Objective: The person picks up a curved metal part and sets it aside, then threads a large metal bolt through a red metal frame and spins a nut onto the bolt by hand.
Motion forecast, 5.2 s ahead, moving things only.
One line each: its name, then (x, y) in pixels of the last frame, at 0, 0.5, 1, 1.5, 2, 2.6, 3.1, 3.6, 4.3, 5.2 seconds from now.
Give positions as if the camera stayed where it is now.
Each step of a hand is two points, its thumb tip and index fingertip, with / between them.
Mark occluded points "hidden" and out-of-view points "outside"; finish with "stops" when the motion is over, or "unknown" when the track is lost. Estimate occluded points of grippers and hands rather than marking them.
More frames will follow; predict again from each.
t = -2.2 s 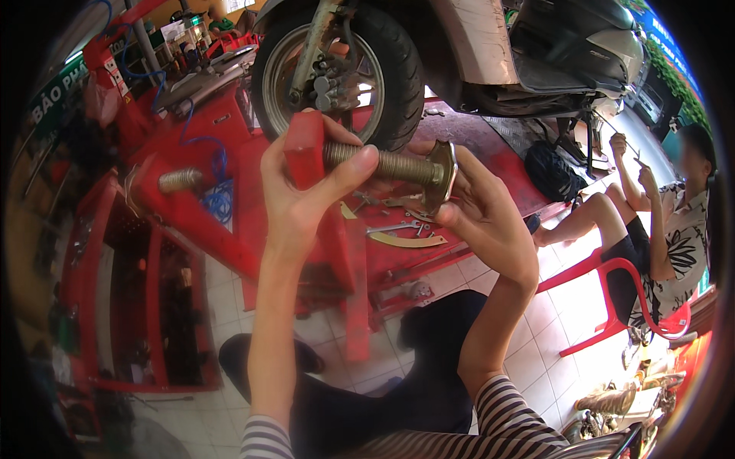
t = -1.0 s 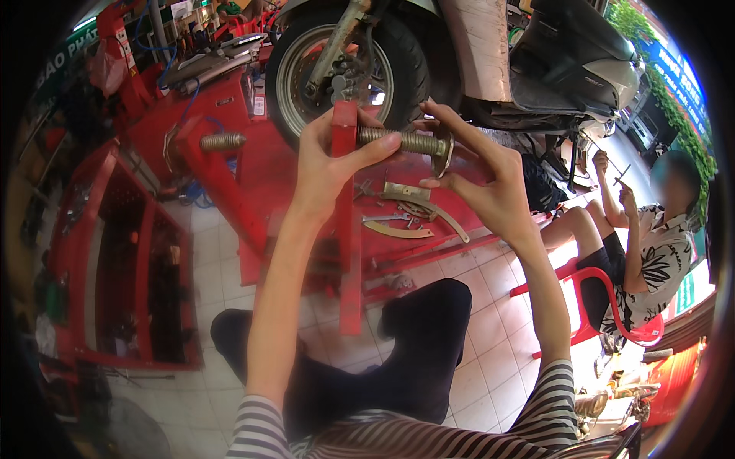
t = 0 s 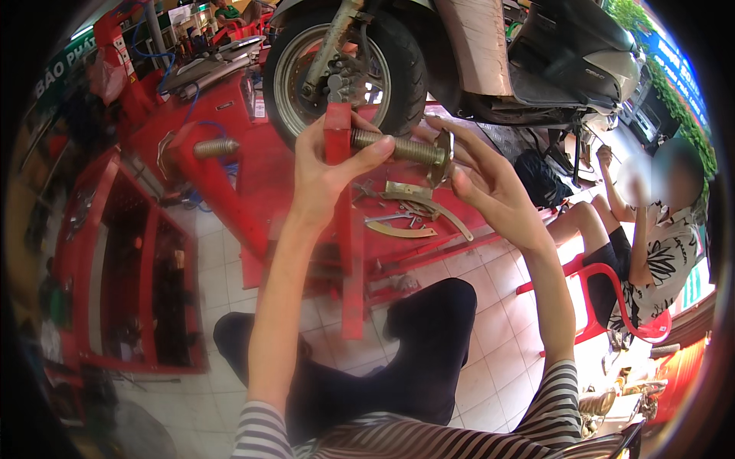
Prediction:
large threaded metal bolt with star-shaped knob: (411, 150) (410, 137) (405, 145) (409, 146) (404, 144) (409, 142) (408, 133) (409, 140) (403, 132) (408, 141)
right hand: (443, 171)/(432, 121) (452, 167)/(430, 99) (436, 173)/(424, 131) (438, 176)/(427, 113) (434, 146)/(418, 125) (433, 164)/(430, 119) (433, 152)/(435, 108) (432, 168)/(437, 117) (430, 146)/(428, 114) (426, 168)/(436, 117)

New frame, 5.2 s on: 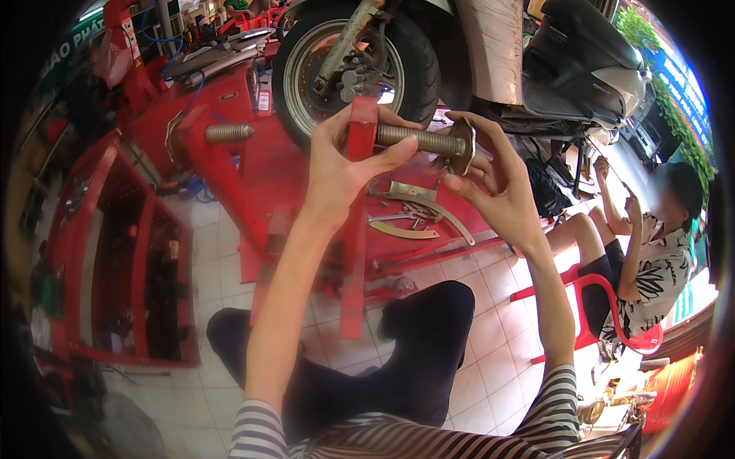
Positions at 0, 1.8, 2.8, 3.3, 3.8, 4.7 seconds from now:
large threaded metal bolt with star-shaped knob: (428, 141) (426, 147) (428, 145) (458, 149) (468, 153) (436, 152)
left hand: (411, 141)/(399, 124) (406, 141)/(391, 124) (417, 149)/(395, 131) (423, 152)/(403, 132) (431, 163)/(397, 128) (410, 143)/(396, 130)
right hand: (445, 169)/(456, 120) (452, 178)/(447, 127) (452, 182)/(450, 119) (456, 162)/(472, 132) (464, 181)/(471, 122) (468, 167)/(445, 141)

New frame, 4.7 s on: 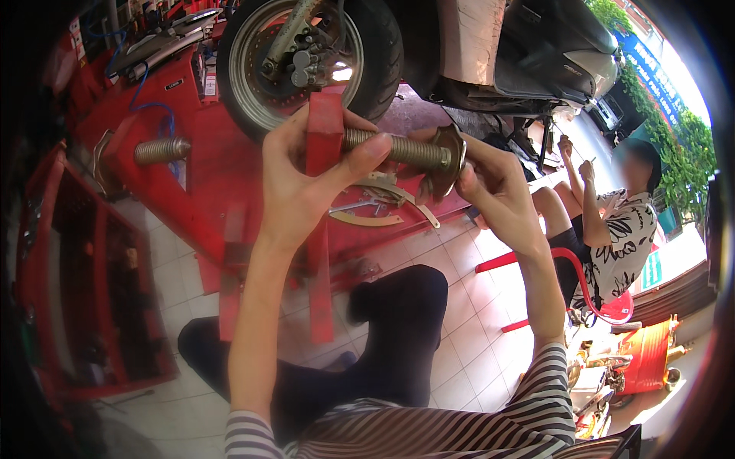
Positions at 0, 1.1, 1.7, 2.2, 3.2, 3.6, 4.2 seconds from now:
large threaded metal bolt with star-shaped knob: (413, 153) (405, 145) (390, 151) (366, 160) (372, 167) stops
left hand: (384, 145)/(365, 126) (386, 137)/(359, 125) (379, 154)/(363, 119) (359, 152)/(339, 112) (361, 163)/(353, 116) (358, 163)/(352, 117) (363, 170)/(349, 117)
right hand: (452, 172)/(420, 135) (438, 184)/(432, 107) (424, 172)/(403, 130) (406, 175)/(352, 150) (379, 224)/(380, 158) (384, 223)/(382, 157) (385, 224)/(391, 151)

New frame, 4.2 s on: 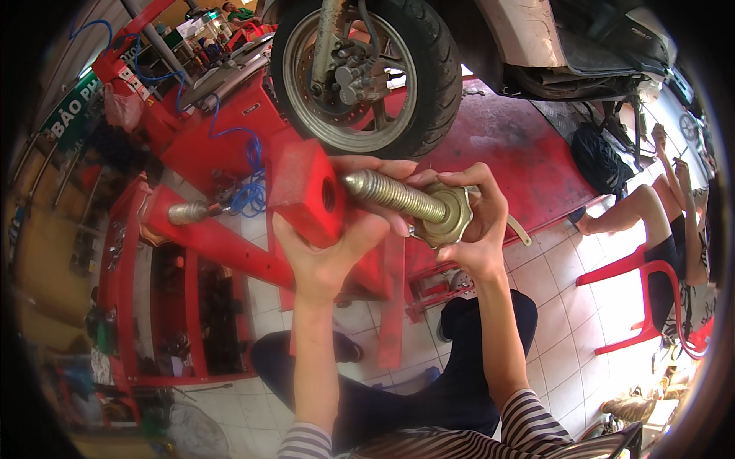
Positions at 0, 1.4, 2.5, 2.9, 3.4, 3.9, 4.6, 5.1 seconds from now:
large threaded metal bolt with star-shaped knob: (411, 201) (427, 187) (418, 173) (419, 178) (419, 178) (414, 174) (421, 157) (421, 166)
left hand: (382, 219)/(364, 152) (380, 174)/(371, 166) (387, 182)/(370, 158) (377, 179)/(354, 151) (379, 181)/(355, 150) (377, 181)/(354, 145) (384, 179)/(366, 134) (388, 199)/(364, 132)
right hand: (431, 270)/(442, 176) (474, 242)/(462, 141) (466, 199)/(464, 127) (477, 204)/(459, 132) (461, 213)/(464, 125) (459, 213)/(449, 132) (470, 199)/(456, 117) (456, 220)/(487, 79)

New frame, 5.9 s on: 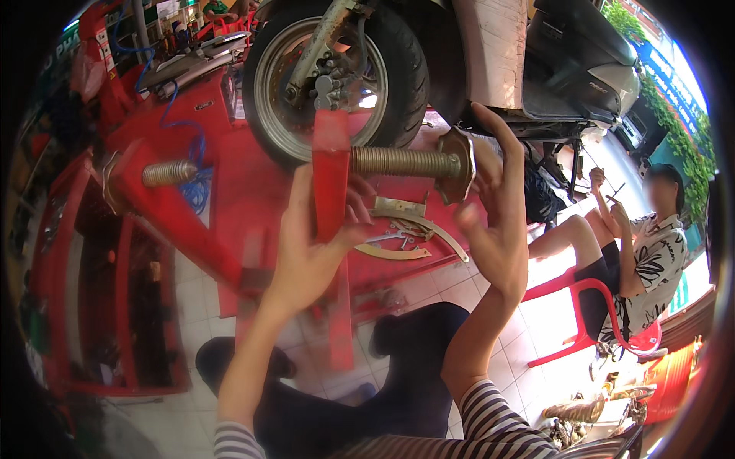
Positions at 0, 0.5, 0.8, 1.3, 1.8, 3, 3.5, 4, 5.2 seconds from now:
large threaded metal bolt with star-shaped knob: (416, 163) (420, 167) (417, 165) (421, 173) (411, 166) (418, 163) (437, 163) (427, 159) (412, 156)
left hand: (364, 222)/(342, 162) (339, 245)/(333, 202) (343, 225)/(338, 175) (339, 248)/(335, 200) (333, 242)/(331, 196) (340, 239)/(331, 193) (346, 239)/(336, 195) (342, 238)/(331, 192) (333, 232)/(317, 178)
right hand: (426, 212)/(486, 107) (450, 184)/(485, 107) (450, 176)/(499, 107) (432, 219)/(500, 108) (471, 170)/(487, 113) (449, 175)/(493, 105) (471, 191)/(500, 112) (462, 170)/(508, 109) (447, 190)/(478, 106)

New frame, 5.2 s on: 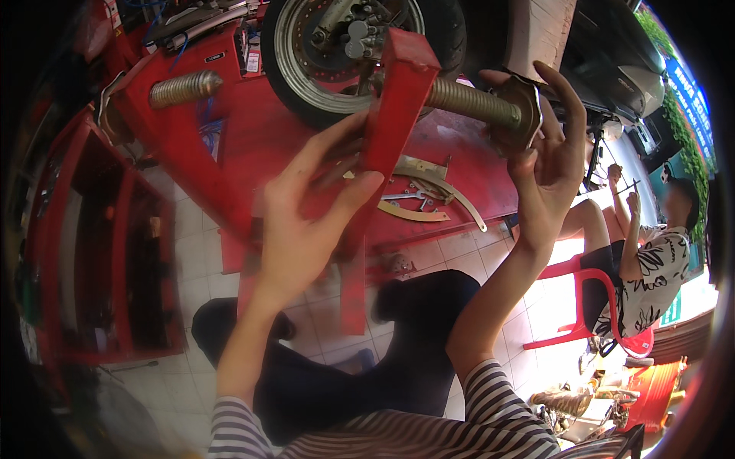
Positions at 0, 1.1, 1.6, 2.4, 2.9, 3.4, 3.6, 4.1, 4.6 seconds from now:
large threaded metal bolt with star-shaped knob: (477, 104) (481, 100) (485, 103) (473, 89) (467, 90) (464, 92) (458, 91) stops
left hand: (377, 178)/(362, 115) (374, 189)/(355, 126) stops
right hand: (520, 144)/(545, 70) (521, 141)/(559, 75) (528, 146)/(554, 68) (522, 132)/(565, 93) (528, 137)/(560, 87) (549, 150)/(533, 91) (597, 155)/(544, 93) (590, 139)/(542, 92) (571, 142)/(533, 88)

